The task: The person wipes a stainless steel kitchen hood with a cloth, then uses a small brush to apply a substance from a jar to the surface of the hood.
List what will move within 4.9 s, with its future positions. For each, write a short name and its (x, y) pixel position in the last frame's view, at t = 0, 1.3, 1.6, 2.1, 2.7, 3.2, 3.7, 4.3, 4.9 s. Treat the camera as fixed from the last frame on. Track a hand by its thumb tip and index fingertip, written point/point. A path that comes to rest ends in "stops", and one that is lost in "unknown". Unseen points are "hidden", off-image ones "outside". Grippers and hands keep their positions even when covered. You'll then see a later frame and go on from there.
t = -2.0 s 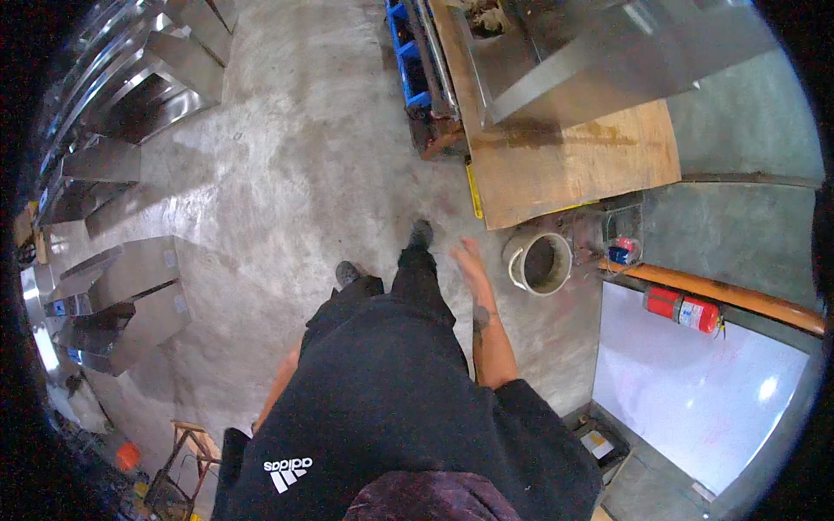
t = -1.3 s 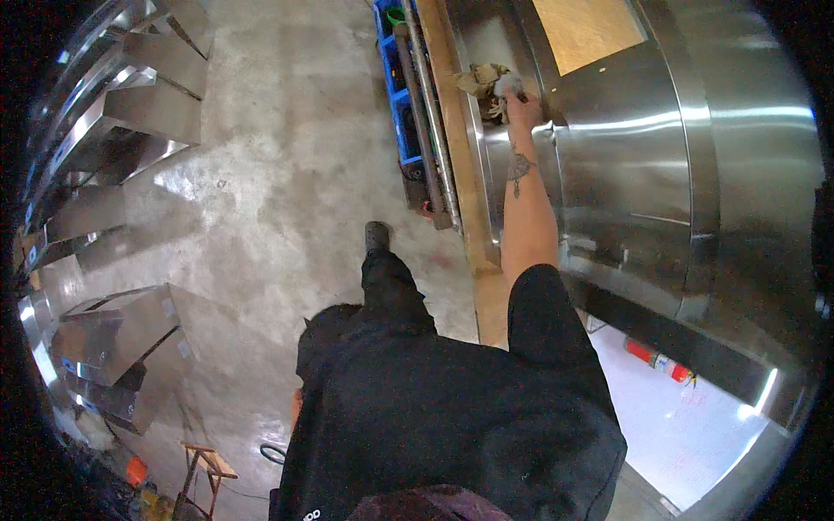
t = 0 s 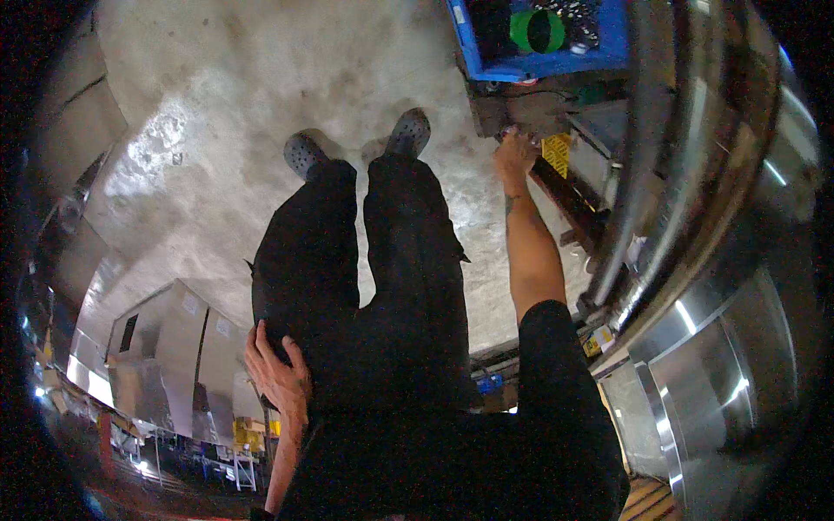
left hand: (283, 340)/(259, 322) (199, 438)/(111, 404) unknown

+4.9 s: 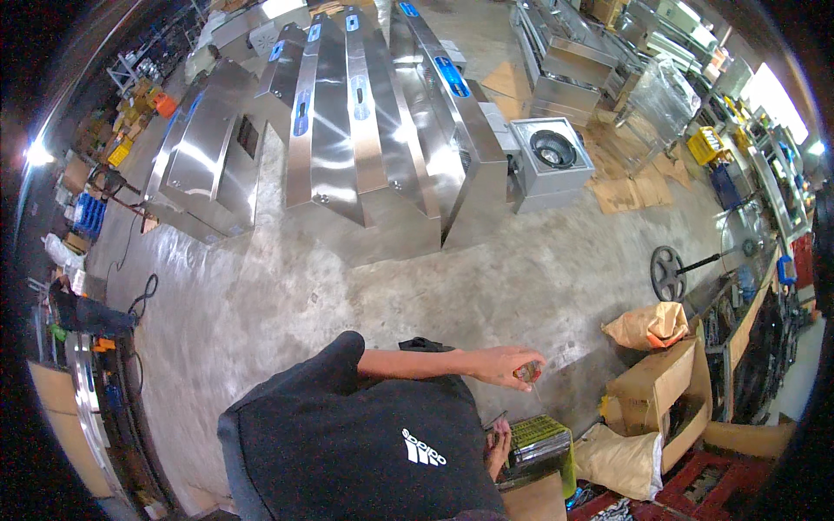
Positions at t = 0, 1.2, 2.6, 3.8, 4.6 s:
small clear jar with red label: (528, 371) (533, 373) (531, 382) (564, 415) (535, 520)
thin orange brush: (496, 419) hidden hidden (547, 438) hidden
left hand: (526, 393)/(541, 368) (531, 394)/(548, 368) (527, 401)/(548, 378) (546, 432)/(579, 415) outside
right hand: (498, 430)/(498, 422) (497, 439)/(499, 428) (498, 440)/(482, 445) (527, 437)/(549, 450) outside

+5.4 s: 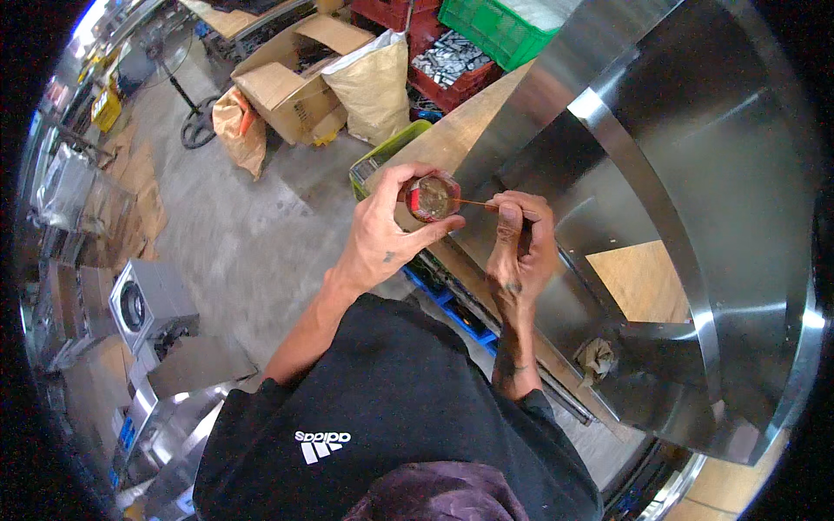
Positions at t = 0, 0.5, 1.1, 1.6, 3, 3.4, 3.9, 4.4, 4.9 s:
small clear jar with red label: (431, 198) (397, 159) (377, 192) stops
thin orange brush: (474, 203) (641, 32) hidden hidden hidden hidden hidden hidden hidden
left hand: (457, 223)/(428, 170) (418, 187)/(400, 133) (395, 217)/(385, 170) stops
right hand: (503, 201)/(500, 202) (743, 114)/(714, 106) unknown

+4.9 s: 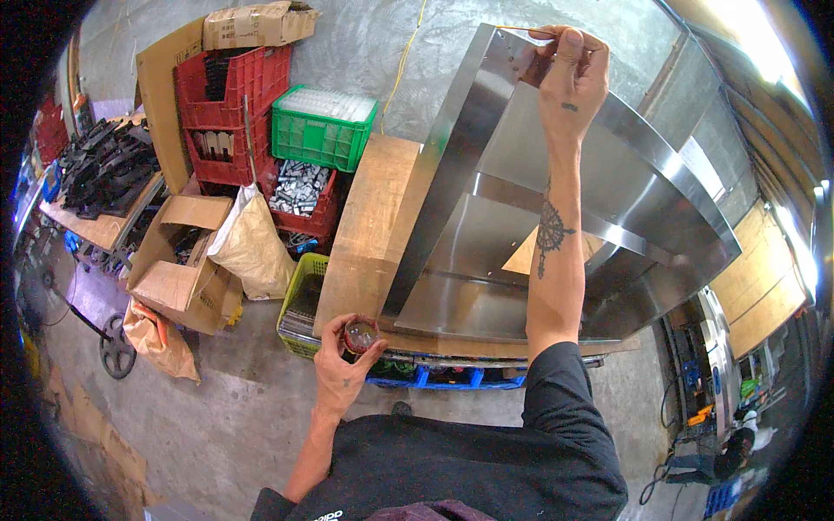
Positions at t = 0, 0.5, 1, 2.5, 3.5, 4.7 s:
small clear jar with red label: (360, 336) (355, 316) (381, 292) (374, 322) (370, 318) (367, 318)
thin orange brush: (519, 29) (438, 218) (398, 284) (527, 62) (535, 61) (529, 67)
left hand: (383, 342)/(353, 317) (381, 325)/(346, 296) (410, 308)/(372, 264) (399, 334)/(367, 301) (395, 329)/(361, 296) (394, 330)/(361, 298)
right hand: (572, 30)/(557, 35) (477, 211)/(478, 210) (416, 282)/(424, 276) (565, 69)/(571, 76) (582, 74)/(581, 77) (573, 74)/(572, 79)

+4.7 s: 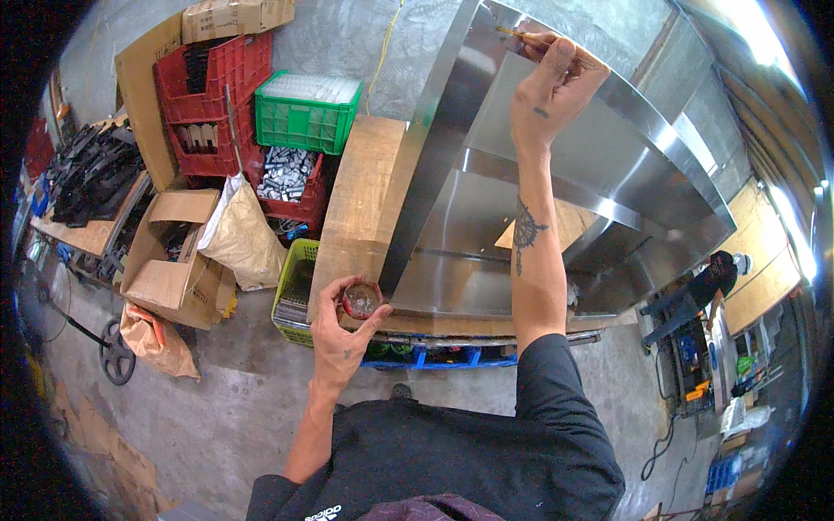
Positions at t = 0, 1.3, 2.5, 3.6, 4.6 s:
small clear jar with red label: (360, 300) (365, 278) (374, 284) (370, 285) (368, 284)
thin orange brush: (516, 35) (414, 233) (522, 47) stops
left hand: (388, 310)/(352, 279) (394, 289)/(356, 254) (403, 297)/(365, 261) stops
right hand: (563, 41)/(562, 47) (447, 222)/(454, 217) (551, 62)/(562, 75) (546, 56)/(555, 67) (546, 58)/(554, 70)

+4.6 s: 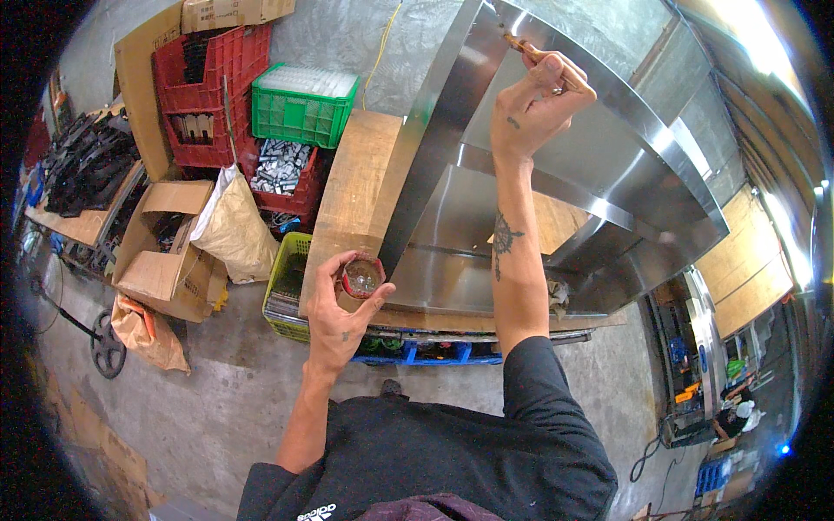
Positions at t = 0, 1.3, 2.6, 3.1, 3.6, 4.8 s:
thin orange brush: (520, 46) (399, 274) (530, 55) (531, 58) (533, 57) (412, 263)
right hand: (546, 56)/(554, 68) (398, 266)/(410, 262) (563, 59)/(567, 70) (565, 63)/(570, 72) (566, 64)/(568, 73) (399, 263)/(409, 256)

